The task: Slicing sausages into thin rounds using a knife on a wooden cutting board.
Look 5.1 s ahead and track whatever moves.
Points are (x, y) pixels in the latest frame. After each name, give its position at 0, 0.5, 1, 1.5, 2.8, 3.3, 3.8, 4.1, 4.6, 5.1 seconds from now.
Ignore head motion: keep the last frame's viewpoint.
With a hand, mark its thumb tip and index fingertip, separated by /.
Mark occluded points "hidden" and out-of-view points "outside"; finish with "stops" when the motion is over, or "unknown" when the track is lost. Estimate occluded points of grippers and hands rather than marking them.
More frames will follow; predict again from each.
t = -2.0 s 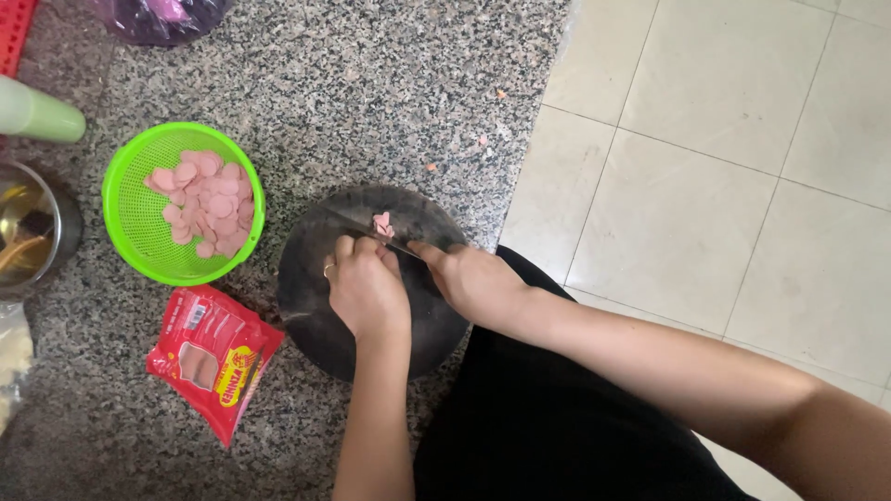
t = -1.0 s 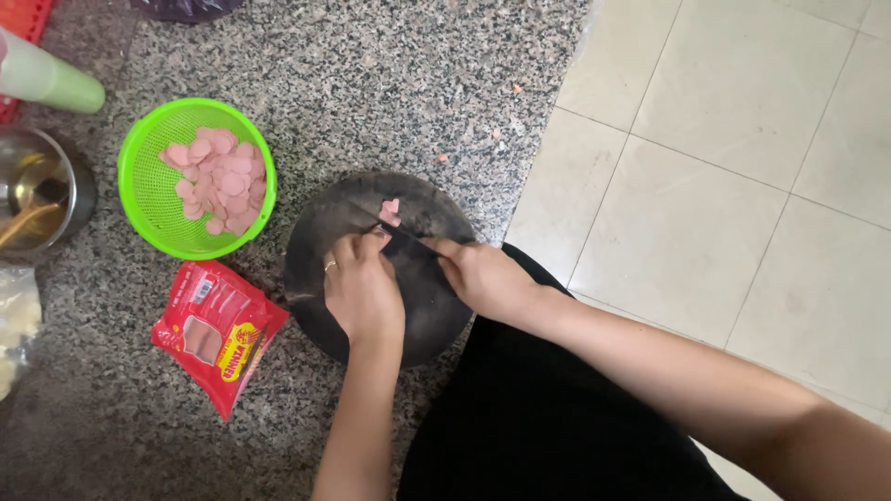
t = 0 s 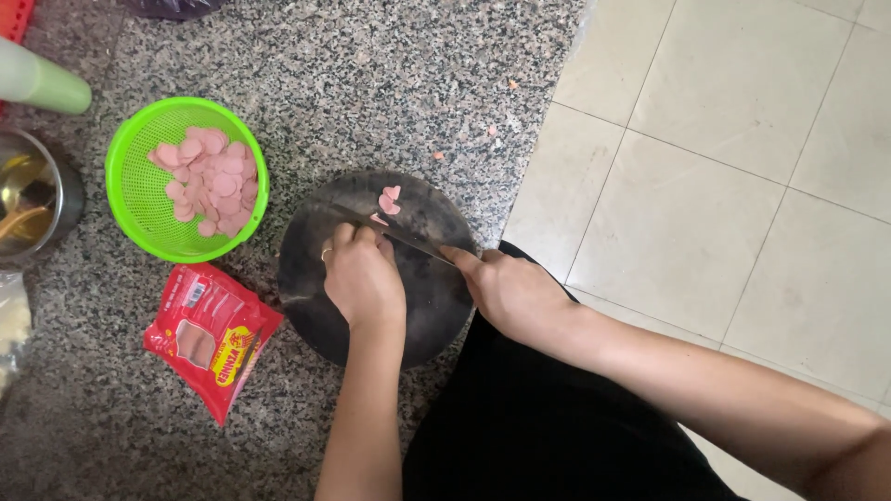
wooden-handled kitchen knife: (409, 241) (389, 234) (397, 241) (399, 238) (400, 241) (377, 231) (400, 243) (398, 244) (383, 239) (392, 233)
right hand: (472, 274)/(450, 252) (440, 260)/(422, 240) (452, 271)/(432, 247) (454, 268)/(435, 249) (460, 272)/(436, 250) (423, 253)/(405, 234) (455, 269)/(433, 249) (462, 276)/(440, 257) (433, 262)/(417, 243) (440, 260)/(426, 241)

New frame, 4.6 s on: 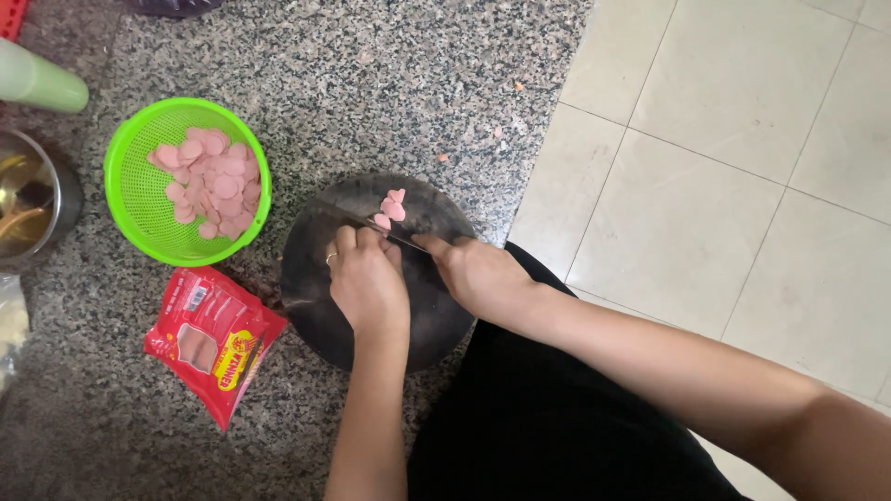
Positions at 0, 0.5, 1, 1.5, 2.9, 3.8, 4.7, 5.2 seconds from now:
wooden-handled kitchen knife: (391, 237) (400, 231) (408, 243) (400, 241) (399, 243) (383, 234) (399, 244) (380, 232)
right hand: (441, 260)/(425, 241) (449, 258)/(434, 239) (471, 274)/(448, 255) (451, 265)/(434, 248) (457, 271)/(437, 250) (432, 256)/(411, 235) (457, 273)/(436, 253) (428, 255)/(411, 239)

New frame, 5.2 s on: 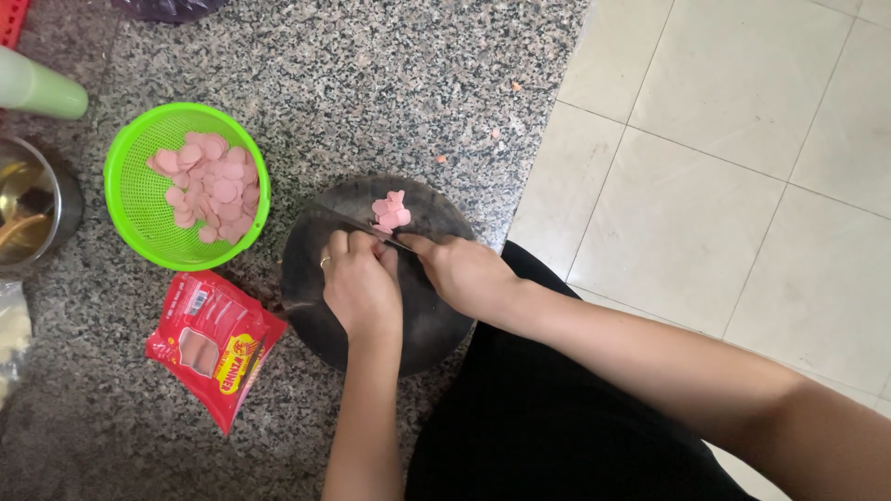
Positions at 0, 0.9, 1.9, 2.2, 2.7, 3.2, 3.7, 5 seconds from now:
wooden-handled kitchen knife: (379, 234) (403, 248) (386, 239) (388, 239) (392, 246) (399, 248) (378, 239) (377, 240)
right hand: (427, 256)/(410, 241) (463, 275)/(444, 258) (433, 262)/(418, 243) (434, 263)/(417, 243) (447, 270)/(427, 253) (458, 274)/(435, 255) (422, 260)/(406, 244) (422, 262)/(407, 247)

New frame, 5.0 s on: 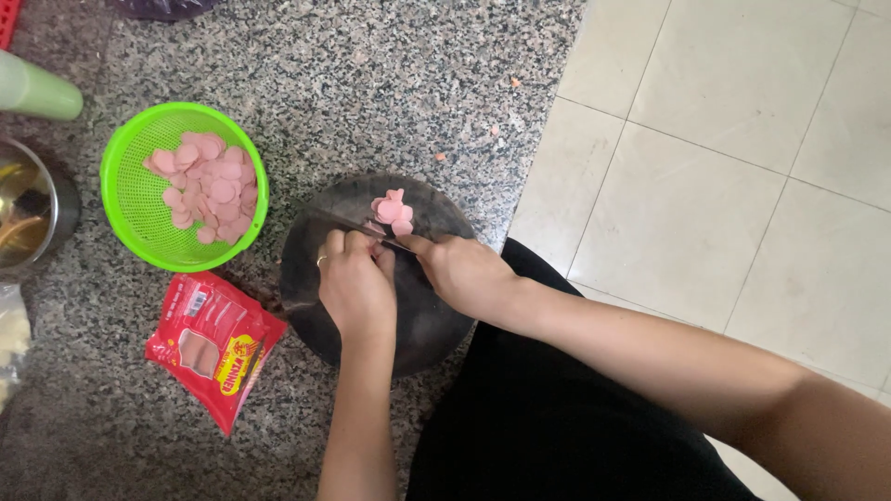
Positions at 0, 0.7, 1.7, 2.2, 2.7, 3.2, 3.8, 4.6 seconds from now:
wooden-handled kitchen knife: (379, 237) (390, 239) (383, 241) (374, 236) (391, 250) (387, 245) (368, 235) (388, 249)
right hand: (424, 259)/(409, 244) (436, 263)/(420, 244) (432, 264)/(417, 248) (415, 258)/(402, 243) (453, 277)/(433, 260) (442, 270)/(425, 253) (402, 253)/(393, 241) (445, 274)/(426, 259)

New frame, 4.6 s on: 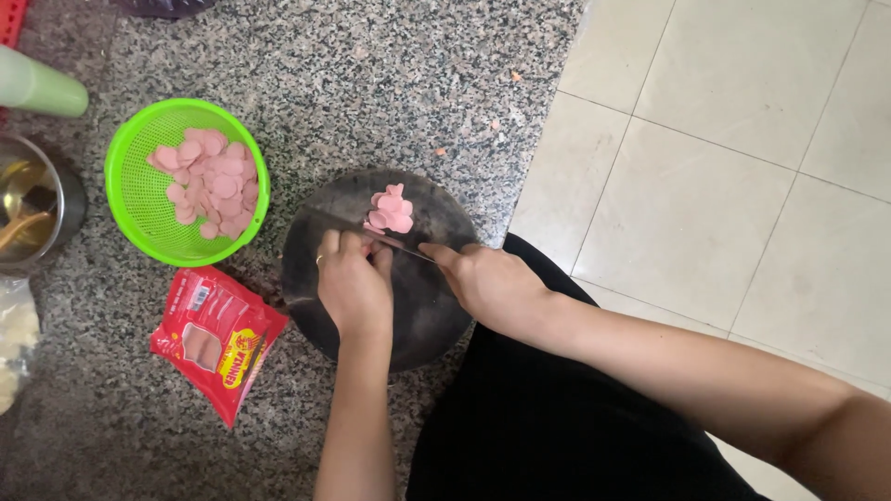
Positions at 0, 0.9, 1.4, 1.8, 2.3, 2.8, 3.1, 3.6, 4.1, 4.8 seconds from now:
wooden-handled kitchen knife: (393, 244) (373, 235) (385, 241) (371, 234) (390, 244) (380, 241) (368, 235) (396, 242) (400, 232) (465, 176)
pink sausage: (373, 248) (371, 246) (372, 248) (374, 248) (369, 252) (372, 251) (374, 249) (369, 246) (376, 252) (356, 289)
handful of pink sausage slices: (391, 210) (391, 210) (391, 210) (391, 210) (391, 210) (391, 210) (391, 210) (391, 210) (391, 210) (420, 204)
left hand: (381, 251)/(367, 255) (376, 249)/(365, 252) (378, 253)/(367, 257) (378, 252)/(371, 255) (382, 253)/(371, 256) (377, 253)/(370, 257) (378, 251)/(371, 255) (381, 254)/(365, 248) (380, 254)/(372, 248) (428, 178)/(423, 196)
right hand: (449, 268)/(430, 254) (419, 257)/(405, 245) (438, 262)/(417, 246) (407, 251)/(396, 241) (445, 267)/(426, 252) (427, 261)/(411, 248) (404, 254)/(395, 245) (443, 266)/(431, 252) (449, 260)/(431, 239) (480, 200)/(490, 222)

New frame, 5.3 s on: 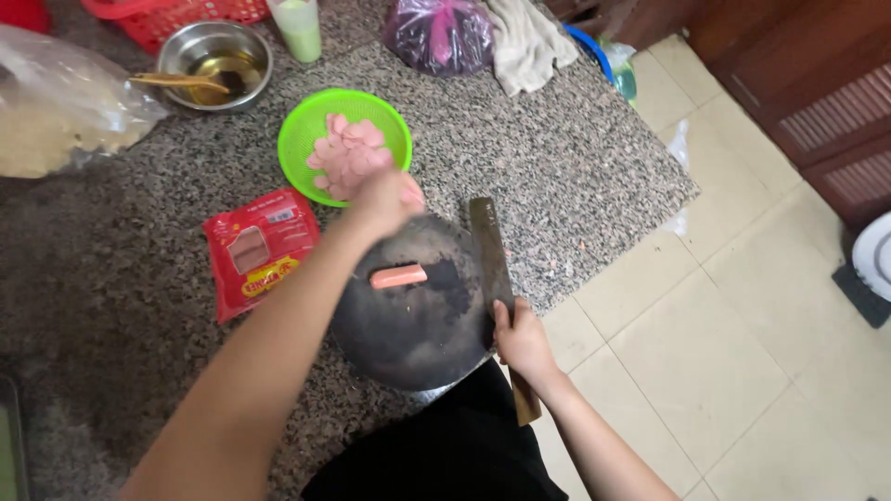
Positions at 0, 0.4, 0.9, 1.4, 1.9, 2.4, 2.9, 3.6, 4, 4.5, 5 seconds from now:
wooden-handled kitchen knife: (494, 271) (481, 273) (398, 217) (320, 196) (231, 169) (170, 199) (127, 236) (63, 263) (52, 270) (47, 284) (39, 296)
left hand: (419, 213)/(418, 204) (345, 164)/(348, 145) (151, 212)/(195, 262) (131, 226)/(148, 257) (68, 278)/(88, 306) outside/(21, 391) outside outside outside outside outside
right hand: (500, 303)/(500, 322) (487, 301)/(493, 318) (399, 259)/(401, 266) (350, 201)/(354, 205) (259, 162)/(239, 178) (194, 193)/(177, 201) (146, 227)/(128, 241) (93, 253)/(55, 258) (73, 258)/(64, 266) (64, 267)/(62, 283) (66, 280)/(56, 296)

